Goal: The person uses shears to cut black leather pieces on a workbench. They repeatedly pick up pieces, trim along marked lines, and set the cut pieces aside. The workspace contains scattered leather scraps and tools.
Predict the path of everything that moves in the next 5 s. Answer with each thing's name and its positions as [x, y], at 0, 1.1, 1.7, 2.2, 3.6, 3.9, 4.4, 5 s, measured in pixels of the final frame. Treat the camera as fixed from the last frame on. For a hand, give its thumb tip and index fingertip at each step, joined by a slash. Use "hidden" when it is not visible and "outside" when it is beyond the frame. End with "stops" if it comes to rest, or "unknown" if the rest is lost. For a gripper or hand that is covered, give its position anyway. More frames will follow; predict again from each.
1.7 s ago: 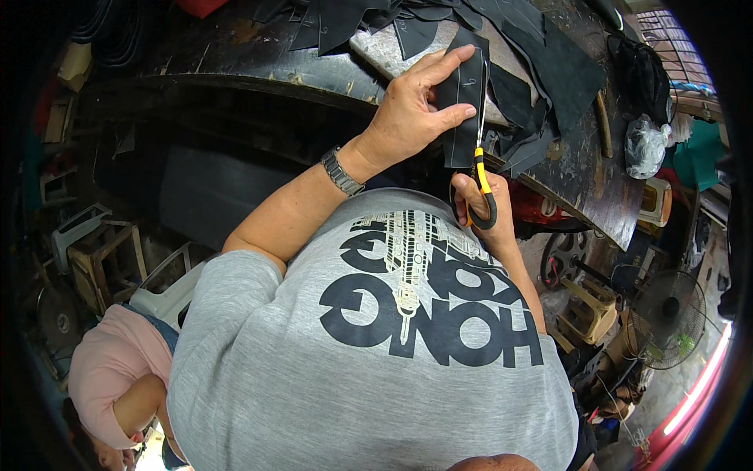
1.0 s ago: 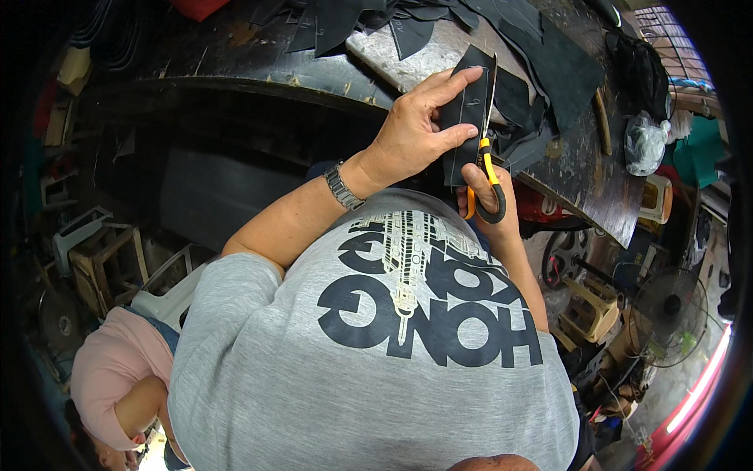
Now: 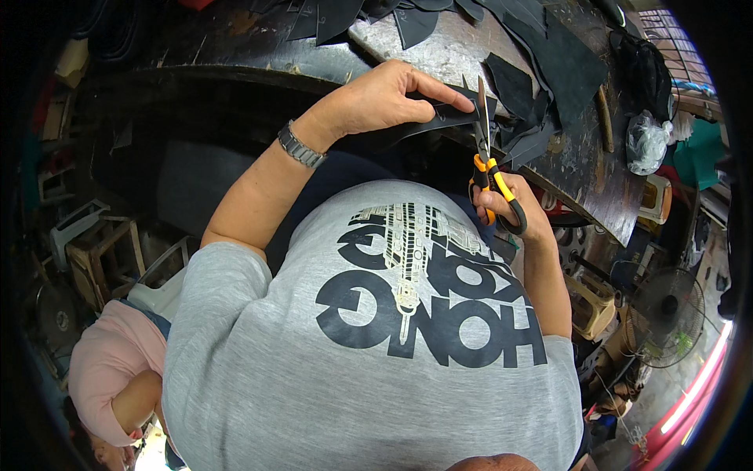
yellow and black shears: [485, 151] [479, 157] [540, 124] [528, 122] [471, 155] [469, 152] stops
narrow black leather strip: [445, 115] [435, 115] [475, 138] [460, 96] [452, 83] [451, 81] [446, 69] [455, 80]
left hand: [429, 112]/[464, 110] [419, 110]/[457, 106] [459, 152]/[503, 108] [462, 164]/[480, 125] [459, 114]/[472, 59] [459, 110]/[471, 54] [457, 97]/[468, 41] [461, 116]/[475, 50]
right hand: [478, 195]/[476, 199] [466, 204]/[477, 210] [494, 150]/[494, 142] [481, 142]/[481, 143] [455, 198]/[460, 204] [450, 197]/[461, 206] [450, 194]/[458, 206] [448, 190]/[459, 202]

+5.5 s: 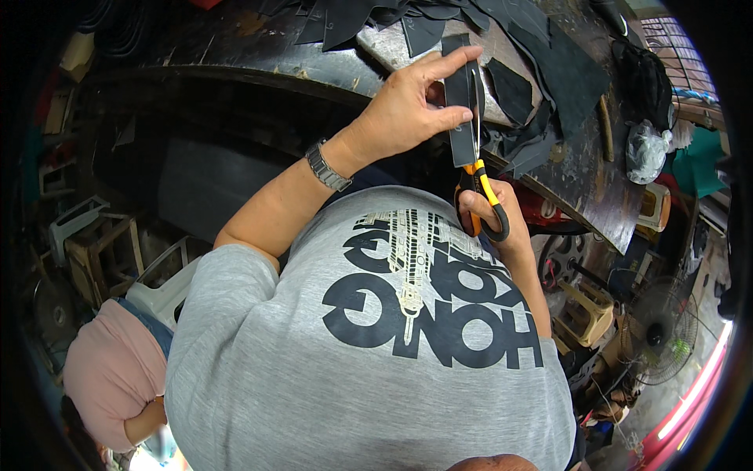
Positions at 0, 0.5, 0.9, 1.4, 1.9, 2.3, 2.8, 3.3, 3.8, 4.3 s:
yellow and black shears: [476, 155] [477, 157] [478, 154] [479, 152] [476, 151] [478, 147] [481, 147] [586, 139] [611, 156] [614, 158]
narrow black leather strip: [460, 99] [460, 101] [459, 106] [462, 118] [459, 117] [460, 120] [463, 126] [459, 117] outside hidden
left hand: [466, 116]/[479, 55] [470, 122]/[476, 56] [464, 113]/[468, 61] [467, 122]/[469, 60] [463, 127]/[464, 73] [465, 133]/[466, 75] [466, 137]/[470, 85] [460, 132]/[469, 99] outside outside
right hand: [454, 193]/[462, 205] [451, 194]/[461, 206] [456, 192]/[463, 204] [454, 189]/[461, 203] [456, 186]/[461, 202] [454, 181]/[463, 197] [455, 181]/[464, 194] [554, 148]/[547, 160] [588, 148]/[584, 153] [590, 148]/[585, 153]

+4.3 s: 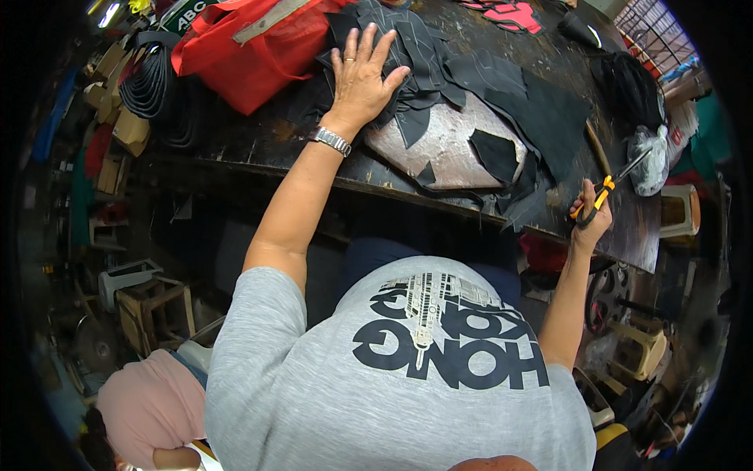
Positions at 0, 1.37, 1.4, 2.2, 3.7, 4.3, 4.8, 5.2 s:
yellow and black shears: [612, 180] [609, 183] [610, 184] [628, 200] [652, 166] [704, 165] [581, 143] [584, 116]
large black leather sheet with traced outlines: [529, 104] [529, 104] [529, 104] [519, 90] [534, 136] [538, 110] [513, 115] [511, 129]
small angular black leather scrap: [494, 154] [503, 174] [504, 174] hidden hidden hidden hidden hidden
left hand: [407, 71]/[394, 34] [503, 167]/[509, 153] [504, 167]/[511, 153] [598, 135]/[603, 125] [518, 205]/[532, 174] [504, 135]/[501, 91] [501, 165]/[507, 114] [490, 187]/[503, 136]
right hand: [586, 180]/[585, 186] [585, 184]/[583, 191] [585, 184]/[583, 191] [606, 191]/[602, 193] [628, 167]/[632, 153] [679, 138]/[677, 133] [548, 149]/[554, 157] [581, 143]/[596, 134]

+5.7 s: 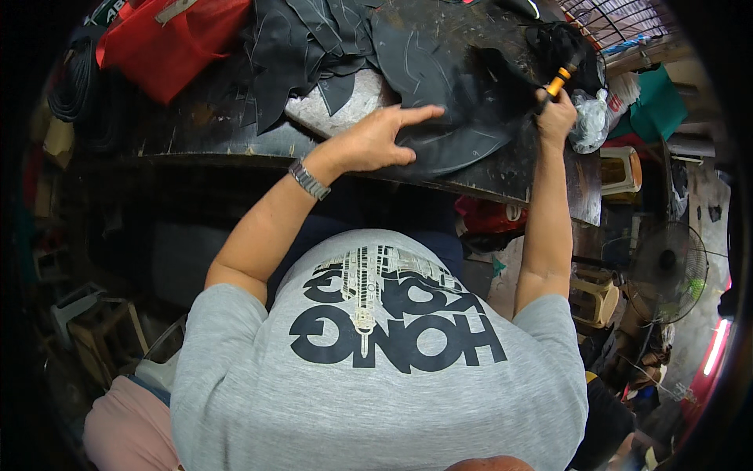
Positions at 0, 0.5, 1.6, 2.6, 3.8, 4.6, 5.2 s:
yellow and black shears: [565, 72] [565, 145] [476, 205] [450, 216] [448, 223] [446, 210] [446, 210]
large black leather sheet with traced outlines: [453, 100] [452, 104] [438, 110] [428, 120] stops
left hand: [409, 152]/[441, 107] [387, 110]/[397, 80] [455, 191]/[465, 156] [430, 172]/[425, 138] [438, 179]/[431, 137] [437, 187]/[433, 142] [438, 188]/[425, 134]
right hand: [537, 88]/[546, 85] [535, 159]/[536, 165] [476, 231]/[471, 249] [446, 251]/[441, 256] [432, 259]/[434, 265] [438, 240]/[440, 257] [429, 240]/[432, 254]

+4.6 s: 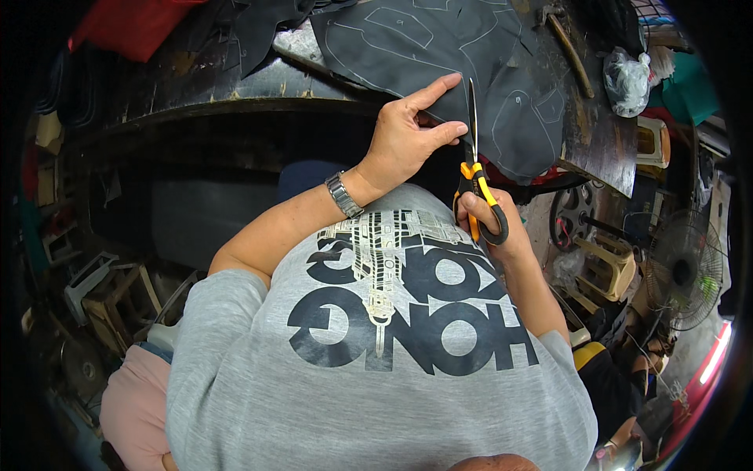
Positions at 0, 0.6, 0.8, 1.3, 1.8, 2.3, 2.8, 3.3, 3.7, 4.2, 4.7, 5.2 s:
yellow and black shears: [472, 159] [471, 159] [471, 160] [467, 144] [462, 146] [466, 127] [579, 30] [458, 137] [450, 128] [450, 126] [454, 129] [447, 134]
large black leather sheet with traced outlines: [447, 59] [447, 54] [447, 55] [448, 55] [451, 59] [443, 58] outside [446, 27] [439, 45] [445, 58] [441, 59] [435, 57]
left hand: [462, 132]/[458, 78] [463, 133]/[448, 69] [462, 133]/[447, 70] [460, 133]/[445, 71] [457, 131]/[446, 72] [440, 113]/[429, 60] unknown
right hand: [461, 195]/[462, 214] [450, 193]/[452, 209] [448, 195]/[451, 210] [454, 179]/[458, 202] [441, 179]/[449, 201] [466, 157]/[456, 180] [537, 59]/[532, 79] [448, 184]/[448, 187] [456, 161]/[430, 182] [465, 151]/[410, 173] [454, 172]/[446, 188] [458, 176]/[454, 192]

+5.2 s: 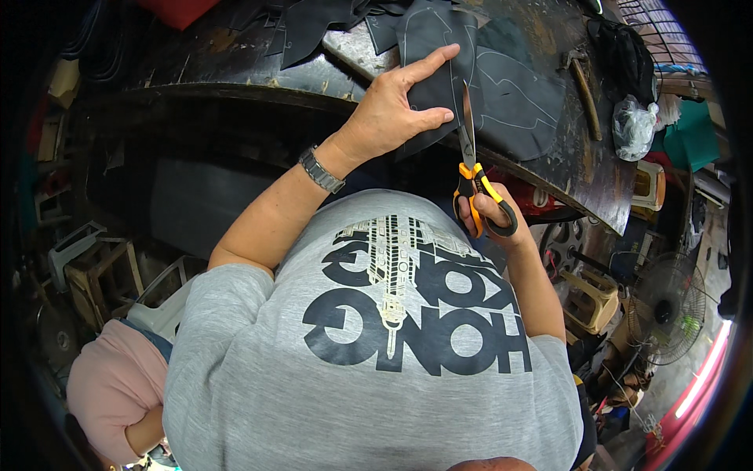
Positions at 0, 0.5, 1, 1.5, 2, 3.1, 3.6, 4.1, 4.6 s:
yellow and black shears: [468, 157] [467, 164] [463, 148] [463, 153] [465, 150] [455, 141] [465, 152] [460, 172] [459, 180]
large black leather sheet with traced outlines: [473, 85] [474, 84] [477, 86] [474, 89] [475, 98] [474, 105] [476, 104] [483, 113] [497, 116]
left hand: [454, 118]/[459, 53] [451, 117]/[456, 50] [452, 131]/[450, 56] [443, 98]/[447, 40] [447, 112]/[448, 44] [433, 84]/[440, 41] [441, 93]/[449, 43] [437, 93]/[447, 61] [459, 115]/[464, 74]
right hand: [475, 197]/[465, 212] [453, 205]/[461, 217] [455, 186]/[453, 202] [447, 191]/[457, 208] [445, 183]/[454, 202] [437, 173]/[442, 193] [454, 163]/[441, 180] [457, 166]/[432, 183] [451, 174]/[431, 191]

